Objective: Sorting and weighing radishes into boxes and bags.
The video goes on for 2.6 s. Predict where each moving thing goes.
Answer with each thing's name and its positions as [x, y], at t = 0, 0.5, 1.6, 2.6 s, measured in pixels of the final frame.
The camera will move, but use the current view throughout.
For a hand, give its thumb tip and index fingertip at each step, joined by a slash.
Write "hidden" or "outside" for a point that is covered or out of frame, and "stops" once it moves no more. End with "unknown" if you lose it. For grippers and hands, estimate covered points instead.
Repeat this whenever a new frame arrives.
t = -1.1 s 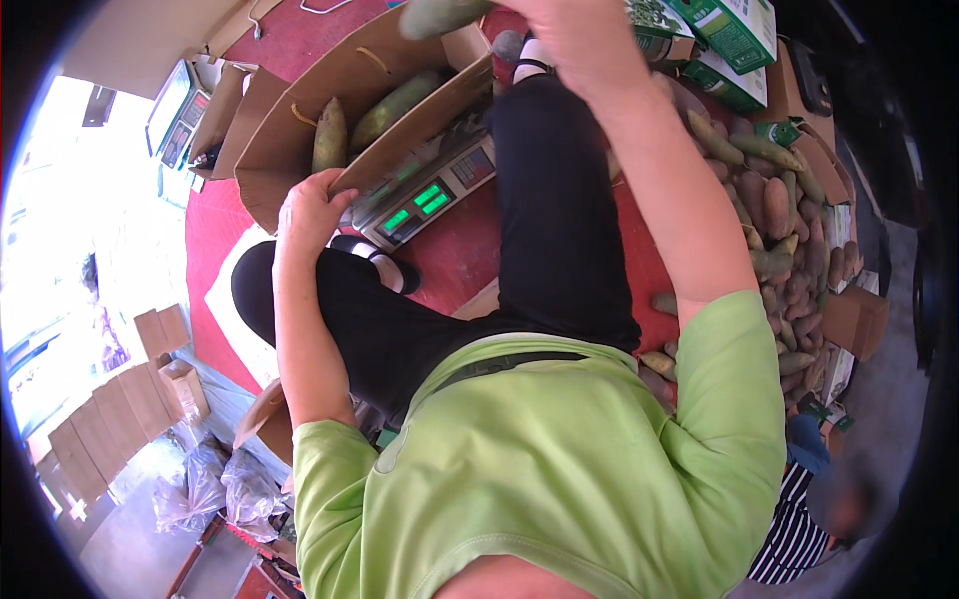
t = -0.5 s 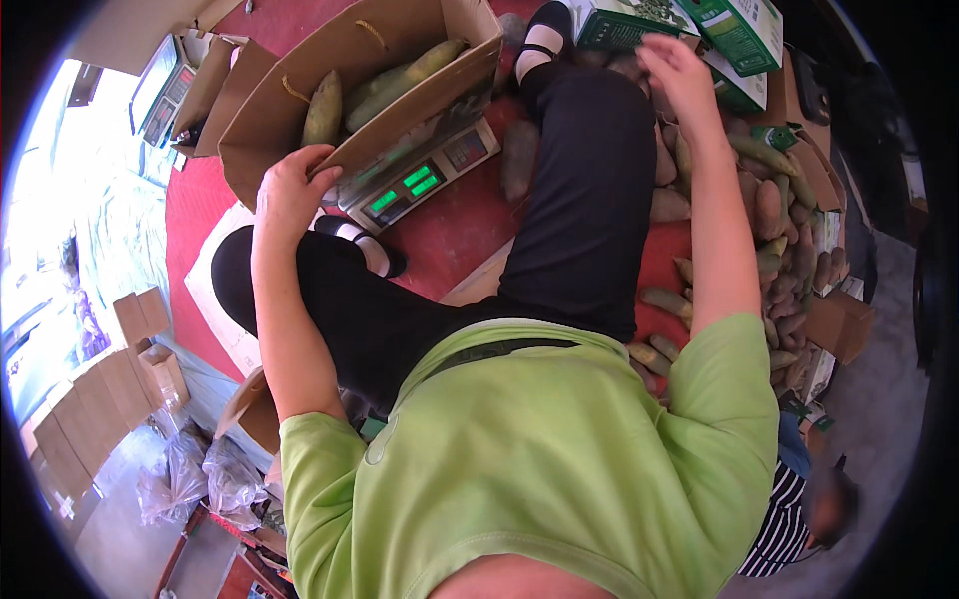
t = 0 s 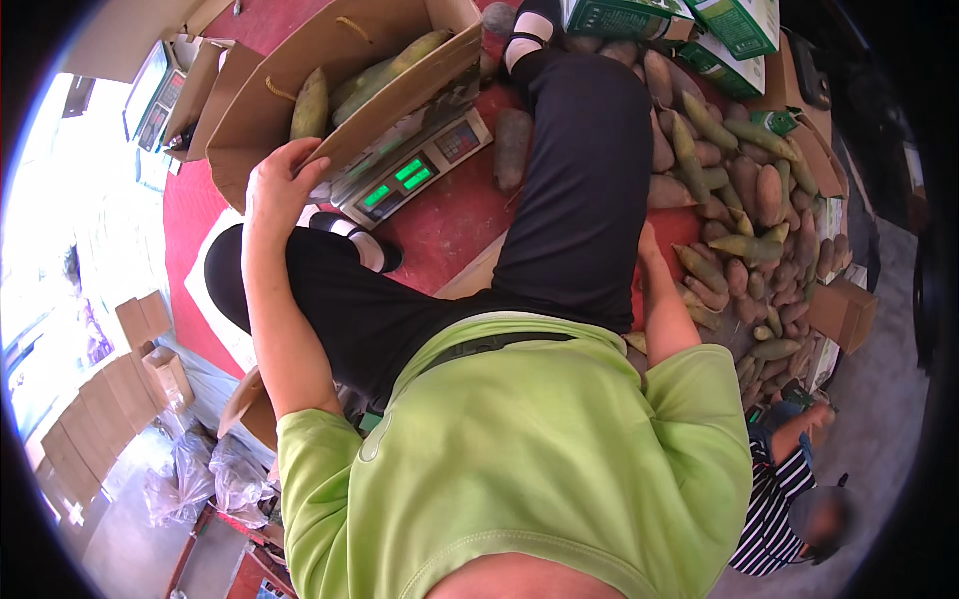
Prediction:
brown paper bag with yellow handles: [345, 99] [357, 77] [357, 84] [212, 244]
long green radish: [394, 75] [394, 75] [394, 75] [240, 215]
reddish-brown radish: [671, 192] [684, 195] [460, 62] [274, 195]
left hand: [324, 162]/[316, 143] [315, 134]/[307, 122] [271, 167]/[267, 193] [192, 332]/[198, 339]
right hand: [614, 218]/[616, 217] [637, 174]/[636, 169] [482, 1]/[514, 4] [253, 149]/[273, 139]

